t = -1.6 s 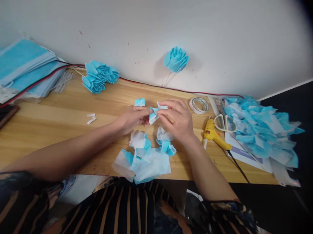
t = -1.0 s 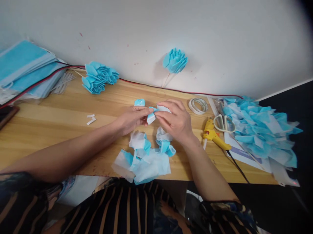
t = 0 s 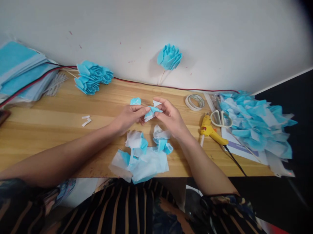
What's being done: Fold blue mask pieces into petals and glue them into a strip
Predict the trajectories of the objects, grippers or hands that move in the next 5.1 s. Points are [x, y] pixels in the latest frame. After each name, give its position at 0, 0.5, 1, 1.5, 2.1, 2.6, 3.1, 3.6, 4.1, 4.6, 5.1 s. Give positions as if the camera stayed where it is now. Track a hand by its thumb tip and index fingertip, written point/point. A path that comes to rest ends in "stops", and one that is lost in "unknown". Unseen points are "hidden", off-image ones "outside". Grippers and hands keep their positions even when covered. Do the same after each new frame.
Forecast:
folded blue mask petal: [152, 113] [153, 113] [152, 113] [153, 115] [151, 111] [152, 113] [146, 104] [148, 104] [149, 105] [151, 105] [147, 105]
left hand: [152, 108]/[149, 117] [153, 112]/[149, 118] [151, 112]/[149, 117] [154, 112]/[151, 112] [149, 108]/[145, 112] [152, 112]/[149, 114] [146, 104]/[142, 107] [149, 107]/[145, 109] [150, 108]/[146, 111] [151, 108]/[150, 106] [150, 111]/[146, 112]
right hand: [154, 113]/[152, 99] [154, 113]/[152, 100] [152, 114]/[151, 98] [152, 116]/[153, 94] [152, 114]/[153, 93] [151, 114]/[153, 94] [154, 113]/[148, 105] [152, 111]/[150, 111] [152, 110]/[155, 110] [153, 109]/[158, 96] [158, 106]/[158, 94]

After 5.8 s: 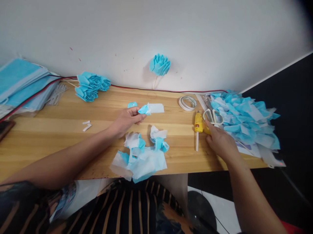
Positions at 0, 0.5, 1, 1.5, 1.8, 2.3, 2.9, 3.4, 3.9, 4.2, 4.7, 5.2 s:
folded blue mask petal: [145, 110] [146, 112] [148, 114] [148, 115] [147, 115] [149, 115] [147, 114] [145, 111] [148, 112] [150, 114] stops
yellow hot glue gun: [201, 125] [212, 122] [182, 118] [178, 120] [178, 120] [179, 120] [177, 121] [193, 120] [191, 124] [191, 127] stops
left hand: [148, 116]/[144, 117] [149, 118]/[144, 118] [150, 119]/[145, 121] [150, 120]/[145, 122] [151, 121]/[147, 120] [150, 123]/[148, 120] [149, 118]/[142, 121] [146, 113]/[143, 116] [147, 113]/[142, 119] [148, 114]/[144, 121] [150, 115]/[144, 123] [149, 114]/[146, 121]
right hand: [210, 135]/[205, 121] [205, 125]/[204, 133] [180, 120]/[169, 119] [177, 121]/[166, 123] [176, 122]/[173, 134] [177, 121]/[175, 134] [173, 123]/[172, 134] [188, 125]/[185, 113] [189, 125]/[185, 115] [158, 120]/[154, 119] [154, 117]/[155, 117] [154, 117]/[157, 109]

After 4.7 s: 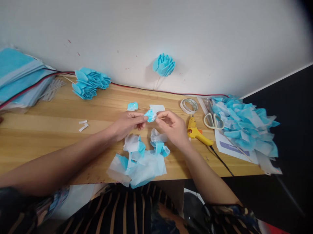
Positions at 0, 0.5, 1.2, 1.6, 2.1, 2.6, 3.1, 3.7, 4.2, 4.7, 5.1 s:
folded blue mask petal: [151, 116] [152, 116] [148, 117] [149, 122] [154, 120] [153, 120] [153, 119] [153, 119] [153, 122] stops
left hand: [152, 118]/[145, 126] [151, 117]/[147, 124] [150, 122]/[145, 123] [150, 126]/[142, 128] [151, 122]/[153, 114] [154, 127]/[146, 126] [150, 122]/[144, 124] [152, 121]/[144, 125] [152, 119]/[148, 121] [149, 118]/[145, 121] [150, 116]/[150, 116]
right hand: [156, 120]/[157, 120] [156, 120]/[160, 112] [154, 121]/[155, 110] [152, 121]/[153, 108] [156, 119]/[157, 106] [155, 118]/[157, 107] [154, 123]/[154, 107] [156, 120]/[156, 107] [154, 122]/[154, 107] [159, 119]/[156, 113] [159, 119]/[157, 120]

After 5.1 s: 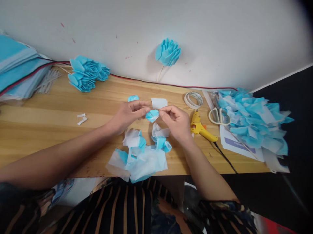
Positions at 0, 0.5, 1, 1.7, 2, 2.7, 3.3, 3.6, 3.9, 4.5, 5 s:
folded blue mask petal: [153, 116] [149, 117] [149, 116] [149, 117] [149, 117] [152, 115] [151, 114] [151, 115] [152, 115] [149, 123] [149, 125]
left hand: [152, 110]/[152, 110] [152, 115]/[148, 118] [151, 114]/[146, 117] [151, 115]/[148, 119] [151, 115]/[148, 118] [153, 116]/[150, 118] [152, 116]/[145, 120] [152, 116]/[146, 120] [153, 113]/[147, 120] [152, 117]/[150, 119] [151, 120]/[150, 122]
right hand: [161, 113]/[159, 114] [156, 115]/[155, 117] [160, 114]/[156, 113] [153, 117]/[154, 111] [153, 117]/[154, 110] [156, 116]/[157, 106] [155, 115]/[155, 105] [153, 116]/[153, 104] [154, 116]/[155, 102] [151, 122]/[150, 102] [152, 123]/[151, 98]

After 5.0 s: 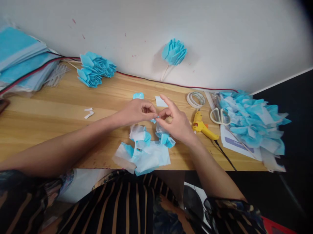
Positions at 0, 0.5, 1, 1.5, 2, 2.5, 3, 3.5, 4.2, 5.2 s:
folded blue mask petal: [154, 120] [152, 114] [151, 109] [151, 110] [151, 113] [152, 114] [152, 114] [151, 113] [154, 115] [154, 91]
yellow hot glue gun: [201, 125] [201, 125] [199, 123] [221, 123] [186, 121] [184, 121] [185, 121] [203, 122] hidden [199, 109]
left hand: [157, 116]/[155, 117] [154, 109]/[151, 113] [152, 104]/[148, 107] [154, 105]/[149, 108] [152, 106]/[150, 110] [153, 107]/[152, 111] [154, 107]/[151, 111] [153, 106]/[150, 110] [154, 111]/[152, 114] [133, 100]/[138, 102]
right hand: [157, 119]/[157, 95] [175, 108]/[173, 91] [205, 132]/[199, 119] [206, 125]/[204, 118] [179, 126]/[172, 120] [176, 126]/[171, 124] [175, 127]/[172, 122] [202, 127]/[204, 109] [160, 110]/[158, 113] [157, 91]/[164, 96]

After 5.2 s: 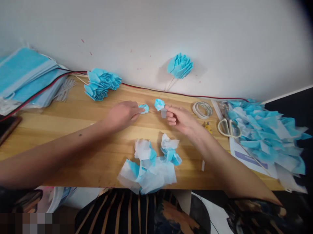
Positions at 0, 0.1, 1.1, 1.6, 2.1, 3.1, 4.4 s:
folded blue mask petal: [159, 105] [159, 104] [141, 116] [142, 125] stops
yellow hot glue gun: [208, 127] [208, 127] [212, 141] [219, 125] [174, 106] [167, 108] [200, 126]
right hand: [162, 107]/[170, 111] [162, 107]/[170, 111] [221, 149]/[216, 131] [208, 126]/[203, 128] [171, 106]/[168, 110] [162, 110]/[167, 118] [202, 131]/[199, 114]

